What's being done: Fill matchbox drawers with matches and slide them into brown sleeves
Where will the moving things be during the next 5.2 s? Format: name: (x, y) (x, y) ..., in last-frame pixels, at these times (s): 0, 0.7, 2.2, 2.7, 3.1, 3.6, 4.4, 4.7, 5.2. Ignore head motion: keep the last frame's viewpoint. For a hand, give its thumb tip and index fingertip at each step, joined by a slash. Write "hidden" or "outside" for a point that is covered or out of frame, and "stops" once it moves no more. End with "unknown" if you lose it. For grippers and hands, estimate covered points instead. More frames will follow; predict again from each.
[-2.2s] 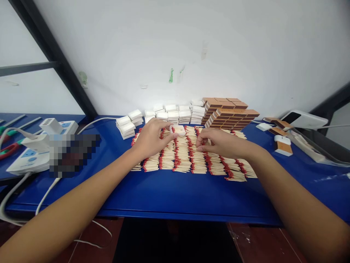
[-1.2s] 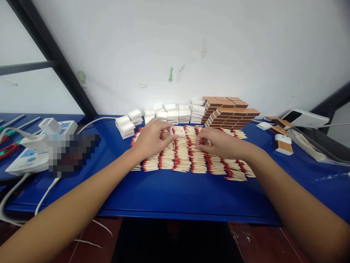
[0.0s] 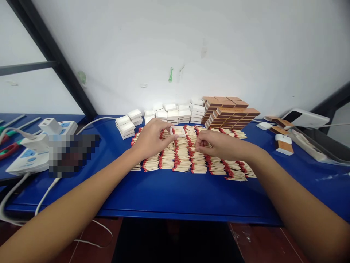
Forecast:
white matchbox drawer: (178, 131) (183, 137) (179, 131) (179, 130) (179, 130) (184, 137) (186, 140) (186, 140) (180, 131)
left hand: (178, 135)/(176, 129) (186, 142)/(181, 136) (179, 134)/(176, 130) (179, 135)/(176, 130) (179, 135)/(176, 129) (187, 143)/(182, 136) (189, 145)/(186, 138) (189, 143)/(186, 136) (180, 135)/(177, 130)
right hand: (195, 150)/(200, 151) (191, 136)/(195, 140) (198, 143)/(200, 144) (197, 141)/(201, 144) (197, 143)/(201, 145) (193, 133)/(195, 136) (191, 137)/(190, 139) (191, 136)/(191, 138) (195, 144)/(199, 147)

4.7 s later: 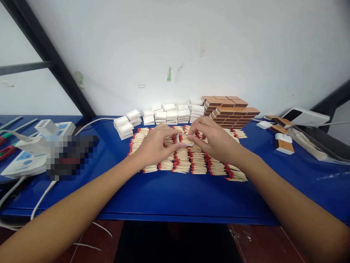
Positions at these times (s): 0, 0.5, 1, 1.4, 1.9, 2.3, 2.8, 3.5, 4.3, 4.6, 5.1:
white matchbox drawer: (185, 140) (179, 131) (179, 132) (179, 132) (179, 135) (179, 135) (179, 136) (181, 138) stops
left hand: (188, 144)/(185, 137) (179, 136)/(176, 131) (180, 137)/(176, 132) (179, 137)/(176, 131) (180, 142)/(176, 132) (179, 142)/(176, 137) (179, 142)/(175, 136) (183, 144)/(179, 137) (186, 144)/(182, 137) (185, 141)/(179, 138) (186, 142)/(181, 135)
right hand: (190, 136)/(190, 139) (195, 145)/(198, 148) (195, 149)/(197, 151) (194, 146)/(198, 149) (194, 142)/(197, 146) (195, 141)/(198, 144) (195, 142)/(199, 146) (192, 135)/(194, 138) (190, 136)/(190, 139) (190, 137)/(193, 140) (190, 137)/(193, 141)

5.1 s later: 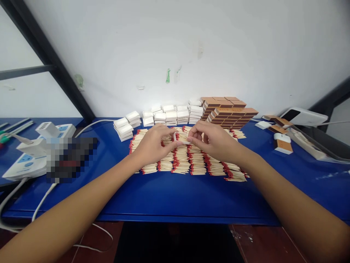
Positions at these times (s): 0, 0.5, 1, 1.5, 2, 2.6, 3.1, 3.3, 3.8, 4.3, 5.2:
left hand: (185, 143)/(180, 136) (178, 136)/(175, 132) (178, 138)/(176, 130) (178, 139)/(175, 132) (179, 140)/(175, 133) (186, 144)/(181, 137) (184, 144)/(181, 135) (184, 143)/(181, 135) (183, 141)/(178, 137) (179, 140)/(176, 131) (180, 139)/(176, 134)
right hand: (189, 138)/(192, 141) (200, 149)/(202, 151) (198, 147)/(203, 149) (198, 140)/(203, 144) (195, 138)/(196, 140) (189, 136)/(190, 140) (186, 139)/(188, 143) (187, 139)/(188, 142) (195, 133)/(195, 136) (195, 143)/(198, 146) (196, 144)/(199, 147)

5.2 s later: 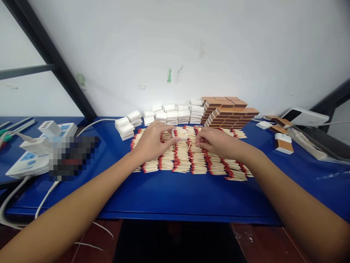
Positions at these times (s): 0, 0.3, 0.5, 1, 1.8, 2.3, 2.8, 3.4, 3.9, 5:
white matchbox drawer: (180, 133) (180, 133) (180, 133) (180, 134) (182, 135) (184, 137) (184, 138) (185, 140) stops
left hand: (181, 139)/(177, 134) (181, 139)/(177, 134) (181, 139)/(177, 135) (181, 140)/(177, 132) (184, 142)/(181, 133) (186, 143)/(183, 134) (187, 143)/(182, 135) (189, 145)/(184, 139) (190, 147)/(183, 144) (190, 148)/(186, 142)
right hand: (197, 143)/(200, 147) (196, 142)/(200, 146) (197, 141)/(200, 144) (195, 140)/(197, 145) (195, 129)/(196, 132) (187, 137)/(188, 140) (190, 135)/(192, 137) (189, 136)/(190, 139) stops

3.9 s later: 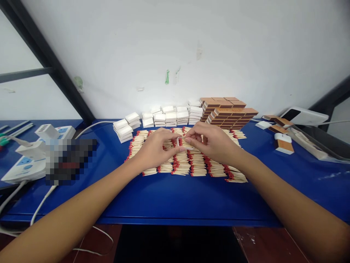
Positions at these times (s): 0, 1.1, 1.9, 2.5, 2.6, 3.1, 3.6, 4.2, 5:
white matchbox drawer: (185, 142) (186, 143) (187, 144) (187, 144) (186, 144) (185, 141) (181, 135) stops
left hand: (189, 149)/(182, 146) (189, 150)/(185, 144) (190, 150)/(188, 142) (190, 150)/(187, 143) (190, 150)/(185, 143) (188, 147)/(182, 144) (182, 139)/(180, 134) (181, 142)/(178, 135) (179, 139)/(176, 133)
right hand: (187, 139)/(188, 143) (187, 141)/(187, 142) (186, 141)/(188, 141) (186, 140)/(188, 141) (187, 140)/(188, 141) (187, 140)/(186, 142) (186, 140)/(185, 133) (184, 141)/(187, 136) (225, 113)/(224, 110)

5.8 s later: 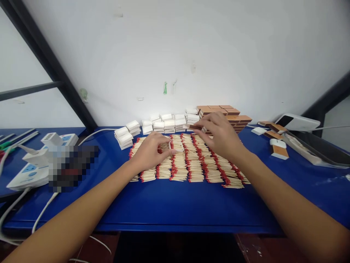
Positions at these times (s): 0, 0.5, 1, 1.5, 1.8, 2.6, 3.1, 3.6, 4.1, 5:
white matchbox drawer: (176, 147) (177, 149) (178, 150) (179, 150) (188, 138) (189, 140) (188, 137) (189, 138) (189, 140) (187, 142)
brown matchbox sleeve: (196, 127) (182, 140) (174, 138) (171, 134) (168, 133) (174, 140) (174, 137) (177, 138) (179, 141) (178, 143)
left hand: (177, 151)/(174, 144) (180, 151)/(176, 138) (172, 143)/(171, 135) (169, 140)/(167, 131) (167, 139)/(166, 130) (172, 147)/(176, 136) (172, 146)/(174, 135) (174, 147)/(176, 135) (176, 148)/(177, 136) (181, 151)/(181, 139)
right hand: (197, 129)/(191, 127) (185, 143)/(181, 141) (182, 146)/(180, 138) (182, 155)/(181, 147) (192, 144)/(192, 139) (193, 144)/(188, 138) (190, 140)/(190, 137) (185, 134)/(185, 139) (184, 137)/(184, 142) (184, 137)/(181, 141)

